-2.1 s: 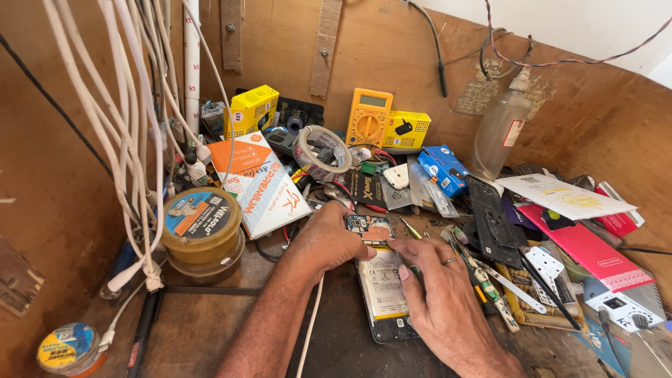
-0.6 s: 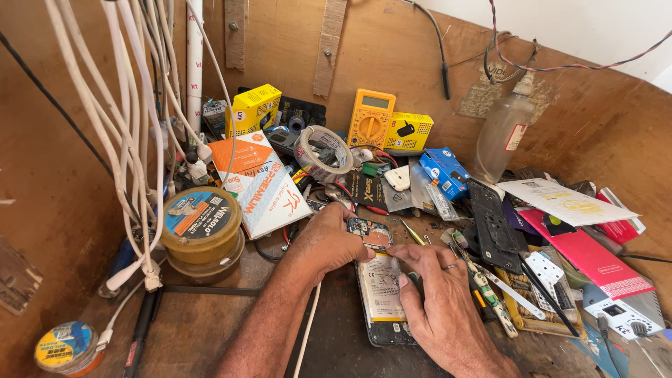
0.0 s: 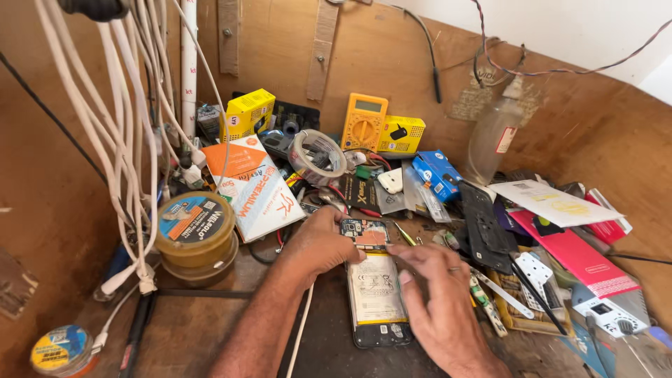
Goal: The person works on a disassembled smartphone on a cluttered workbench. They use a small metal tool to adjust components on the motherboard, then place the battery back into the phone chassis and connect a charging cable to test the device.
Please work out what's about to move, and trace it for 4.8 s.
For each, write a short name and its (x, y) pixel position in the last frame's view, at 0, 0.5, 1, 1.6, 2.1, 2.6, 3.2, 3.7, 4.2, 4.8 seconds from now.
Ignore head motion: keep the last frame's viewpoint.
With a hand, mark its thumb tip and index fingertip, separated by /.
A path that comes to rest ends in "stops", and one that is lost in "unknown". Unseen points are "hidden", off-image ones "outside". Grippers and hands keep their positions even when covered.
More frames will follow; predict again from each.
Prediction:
left hand: (361, 258)/(351, 225) (359, 257)/(348, 224) (360, 257)/(348, 225) (361, 258)/(353, 222) (364, 254)/(355, 217) (365, 259)/(362, 219) (365, 259)/(364, 216) (363, 260)/(364, 219) (368, 258)/(363, 222) (380, 248)/(361, 224)
right hand: (405, 279)/(404, 255) (400, 287)/(400, 256) (400, 286)/(398, 254) (420, 247)/(423, 234) (395, 244)/(405, 227) (395, 244)/(409, 231) (387, 250)/(390, 247) (393, 242)/(399, 244) (402, 244)/(407, 232) (396, 248)/(402, 230)

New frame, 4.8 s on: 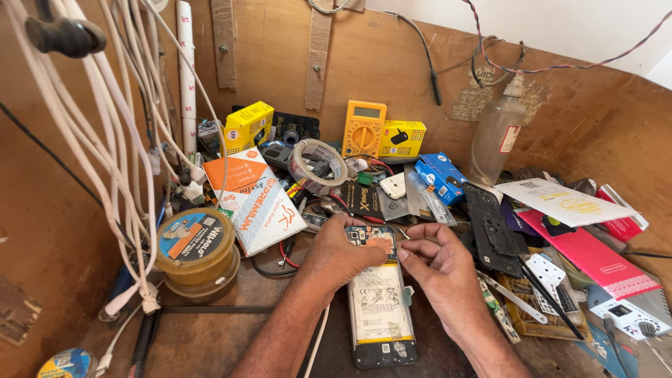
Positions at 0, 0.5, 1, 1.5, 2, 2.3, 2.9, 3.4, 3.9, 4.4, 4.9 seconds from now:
opened smartphone with exposed battery: (378, 294) (377, 296) (378, 279) (383, 267) (380, 213) (359, 196) (353, 192) (339, 193) (326, 203) stops
white charging cable: (317, 340) (317, 340) (317, 340) (317, 340) (317, 340) (317, 340) (375, 325) (453, 308) (437, 332) (414, 357) (400, 369)
left hand: (384, 253)/(365, 229) (388, 255)/(363, 232) (373, 236)/(359, 212) (376, 208)/(361, 206) (391, 208)/(393, 227) (362, 193)/(371, 204) (353, 187)/(366, 190) (353, 197)/(356, 175) (318, 174)/(340, 174) (311, 173)/(332, 171) (311, 178)/(335, 176)
right hand: (401, 253)/(406, 234) (400, 255)/(408, 233) (436, 245)/(424, 245) (415, 275)/(420, 250) (422, 225)/(428, 217) (398, 275)/(391, 276) (368, 299)/(361, 291) (433, 262)/(397, 258) (423, 247)/(398, 251) (384, 254)/(367, 260) (378, 258)/(365, 264)

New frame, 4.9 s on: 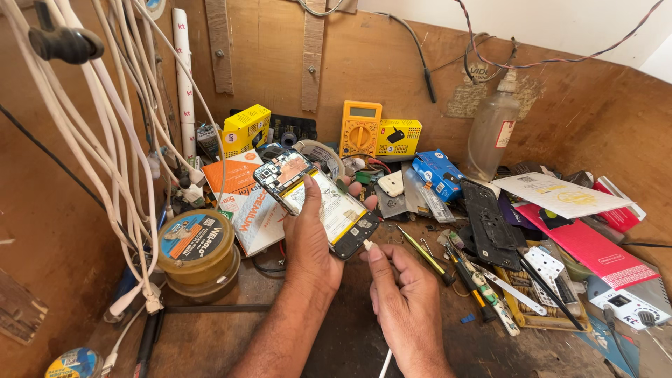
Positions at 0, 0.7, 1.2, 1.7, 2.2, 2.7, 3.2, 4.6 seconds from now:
opened smartphone with exposed battery: (319, 203) (335, 208) (355, 228) (353, 231) (354, 229) (358, 219) (365, 229) (418, 212)
white charging cable: (390, 355) (382, 278) (396, 329) (393, 359) (387, 306) (404, 356) (413, 323) (430, 353)
left hand: (306, 179)/(331, 176) (299, 180)/(348, 180) (310, 192)/(368, 192) (311, 194)/(364, 193) (313, 192)/(358, 191) (331, 187)/(356, 195) (341, 188)/(349, 198) (337, 174)/(356, 175)
right hand: (373, 254)/(361, 261) (390, 256)/(375, 262) (395, 255)/(399, 247) (368, 271)/(381, 243) (354, 286)/(374, 246) (377, 279)/(376, 246) (401, 261)/(386, 241) (437, 250)/(443, 232)

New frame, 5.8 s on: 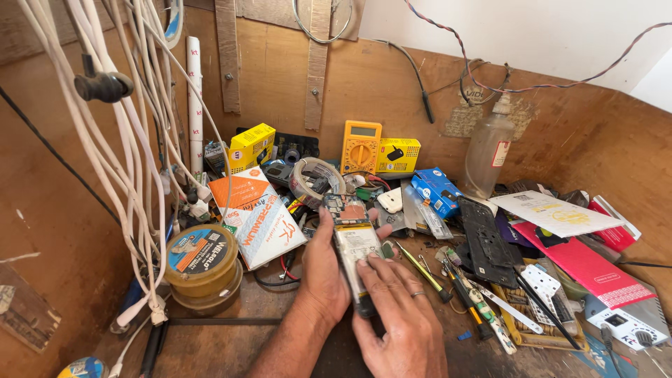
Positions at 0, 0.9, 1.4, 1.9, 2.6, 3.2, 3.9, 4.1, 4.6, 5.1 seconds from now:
opened smartphone with exposed battery: (356, 248) (350, 248) (362, 253) (370, 257) (370, 257) (370, 259) (376, 261) (373, 258) stops
white charging cable: hidden (384, 332) (386, 348) (385, 352) (392, 364) (392, 366) (401, 347) (406, 343) stops
left hand: (319, 210)/(362, 206) (312, 208)/(360, 200) (323, 207)/(372, 206) (334, 211)/(373, 212) (335, 212)/(374, 215) (336, 211)/(380, 214) (350, 204)/(368, 210) (352, 201)/(364, 209) (355, 203)/(363, 204) (356, 204)/(360, 204)
right hand: (360, 309)/(363, 263) (347, 321)/(361, 277) (382, 284)/(417, 246) (361, 278)/(396, 234) (359, 276)/(383, 234) (363, 276)/(380, 238) (401, 260)/(391, 248) (397, 252)/(388, 244) (386, 241)/(381, 240) (383, 239)/(380, 242)

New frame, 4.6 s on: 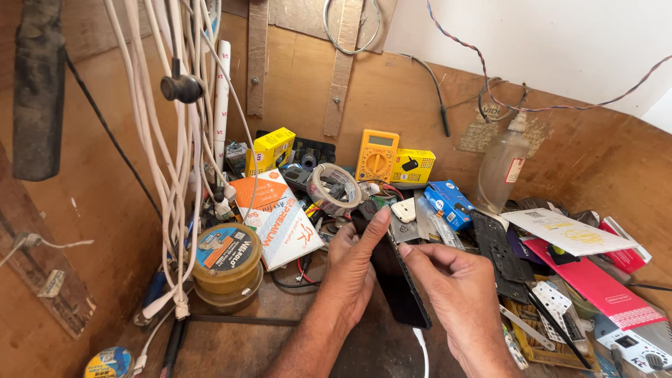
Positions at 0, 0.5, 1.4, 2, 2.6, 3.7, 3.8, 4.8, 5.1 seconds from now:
left hand: (380, 213)/(384, 215) (380, 214)/(381, 214) (379, 214)/(382, 212) (378, 213)/(382, 214) (376, 212)/(379, 212) (374, 213)/(373, 205) stops
right hand: (407, 252)/(401, 251) (404, 250)/(400, 253) (403, 247)/(401, 253) (402, 246)/(402, 253) (400, 246)/(401, 254) (398, 246)/(398, 253) (397, 246)/(397, 254) (395, 244)/(397, 251) (405, 247)/(405, 250)

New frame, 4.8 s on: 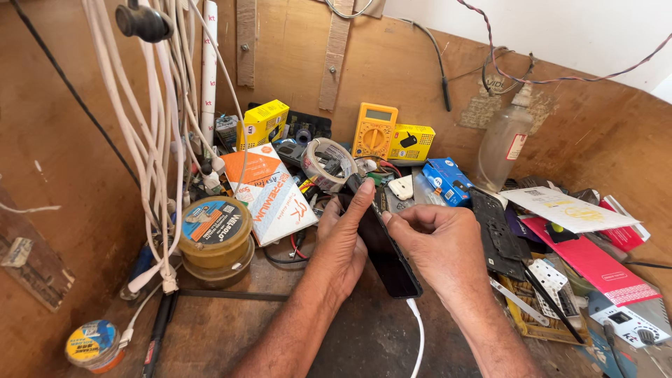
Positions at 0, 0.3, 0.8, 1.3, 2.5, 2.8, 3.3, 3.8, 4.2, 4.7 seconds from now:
opened smartphone with exposed battery: (384, 242) (385, 242) (378, 232) (397, 239) (398, 242) (398, 243) (400, 247) (404, 255) (405, 256) (407, 261)
white charging cable: (422, 336) (423, 337) (421, 343) (415, 365) (413, 343) (413, 344) (411, 346) (408, 350) stops
left hand: (365, 185)/(367, 185) (364, 184)/(366, 181) (355, 181)/(369, 187) (372, 191)/(400, 190) (401, 235)/(401, 209) (400, 236)/(401, 210) (402, 242)/(403, 214) (407, 250)/(408, 220) (408, 251)/(410, 222) (410, 254)/(412, 226)
right hand: (389, 219)/(391, 227) (399, 222)/(399, 225) (396, 280)/(392, 250) (381, 278)/(437, 234) (444, 266)/(451, 248) (440, 265)/(451, 245) (434, 263)/(444, 243) (437, 259)/(449, 236) (436, 257)/(448, 234) (435, 250)/(438, 235)

